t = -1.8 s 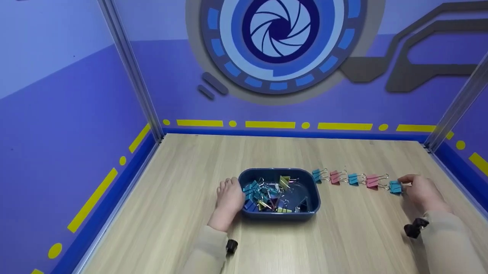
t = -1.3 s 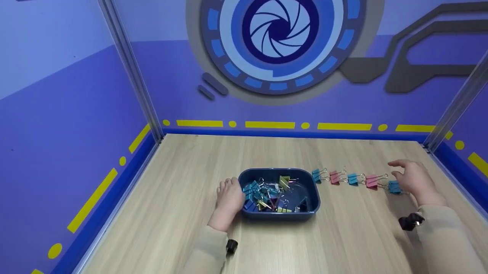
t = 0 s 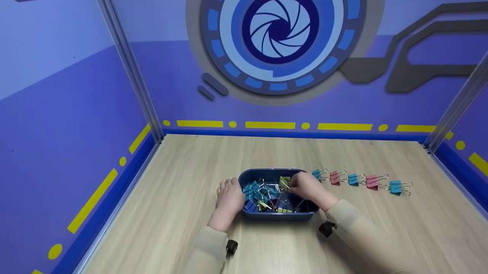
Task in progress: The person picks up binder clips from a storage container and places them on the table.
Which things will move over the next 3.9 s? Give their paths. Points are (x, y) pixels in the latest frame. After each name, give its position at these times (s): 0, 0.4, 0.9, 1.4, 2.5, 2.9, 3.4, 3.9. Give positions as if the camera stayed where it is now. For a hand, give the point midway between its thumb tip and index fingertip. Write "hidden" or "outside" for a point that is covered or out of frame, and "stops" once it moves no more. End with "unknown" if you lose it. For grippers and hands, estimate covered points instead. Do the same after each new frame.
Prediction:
yellow binder clip: (284, 182) (285, 184) (286, 190) (285, 188) (304, 176) (324, 179) (325, 193) (323, 197)
right hand: (292, 191) (295, 186) (291, 188) (291, 188) (312, 178) (332, 181) (333, 193) (329, 196)

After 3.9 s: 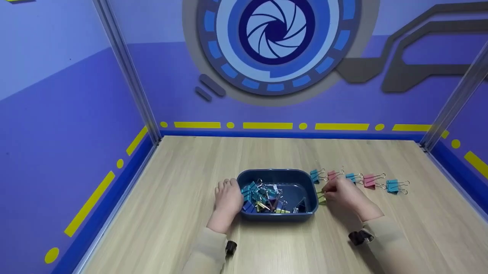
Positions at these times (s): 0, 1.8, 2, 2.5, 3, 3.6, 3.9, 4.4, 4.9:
teal binder clip: (301, 205) (295, 192) (294, 188) (288, 190) (287, 191) (286, 193) (287, 193) (294, 183) (324, 178)
right hand: (327, 195) (298, 186) stops

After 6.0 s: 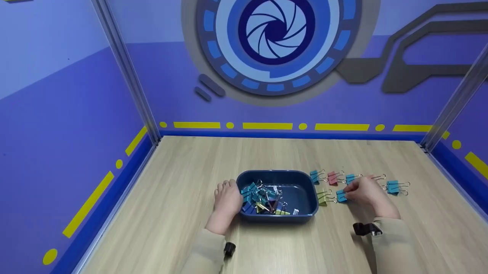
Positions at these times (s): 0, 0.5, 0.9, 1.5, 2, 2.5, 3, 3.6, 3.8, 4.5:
yellow binder clip: (281, 213) (281, 213) (281, 213) (281, 213) (287, 210) (289, 209) (295, 201) (328, 184) (342, 182) (360, 194)
right hand: (347, 197) (347, 195) (326, 184) (288, 207) (292, 208) (293, 208) (302, 200) (335, 184) (348, 183) (367, 195)

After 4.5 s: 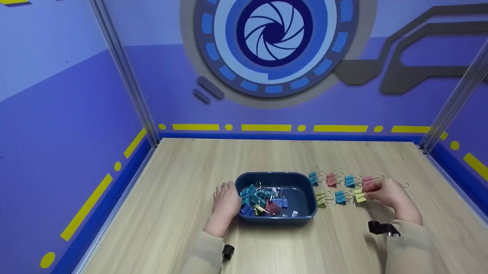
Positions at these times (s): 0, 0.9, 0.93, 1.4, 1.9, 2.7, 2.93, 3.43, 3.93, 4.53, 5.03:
pink binder clip: (272, 208) (272, 208) (272, 208) (272, 208) (274, 207) (279, 208) (279, 208) (277, 209) (275, 200) (293, 189) (344, 183)
right hand: (366, 196) (355, 184) (352, 183) (306, 189) (287, 204) (283, 205) (282, 202) (280, 205) (283, 197) (304, 187) (352, 183)

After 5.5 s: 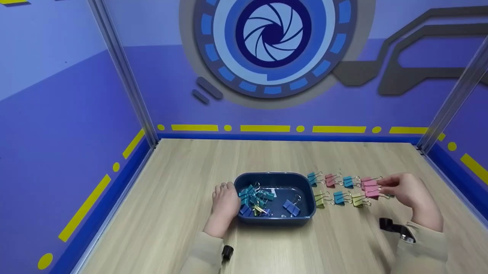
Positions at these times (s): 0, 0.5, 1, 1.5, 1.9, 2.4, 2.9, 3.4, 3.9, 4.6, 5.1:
pink binder clip: (371, 190) (382, 198) (376, 201) stops
blue binder clip: (291, 208) (291, 208) (291, 208) (291, 208) (291, 208) (291, 208) (291, 208) (291, 208) (291, 209) (287, 208) (300, 190)
right hand: (379, 190) (390, 200) (385, 204) (384, 205) (383, 190) (340, 178) (312, 189) (299, 199) (297, 202) (294, 206) (308, 190)

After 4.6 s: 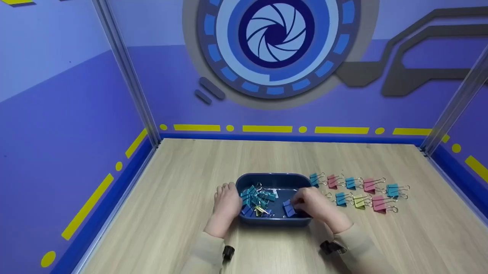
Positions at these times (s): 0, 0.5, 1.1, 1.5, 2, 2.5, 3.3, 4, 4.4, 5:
blue binder clip: (289, 209) (301, 191) (328, 197) (323, 216) (324, 216) (324, 215) (323, 213) (323, 213) (323, 213) hidden
yellow binder clip: (260, 211) (260, 211) (260, 211) (260, 211) (260, 211) (260, 211) (260, 211) (261, 210) (266, 209) (280, 203)
blue binder clip: hidden hidden hidden hidden hidden hidden hidden hidden (258, 214) (286, 213)
right hand: (296, 206) (310, 191) (335, 196) (329, 211) (331, 210) (331, 207) (292, 204) (271, 215) (276, 211) (289, 203)

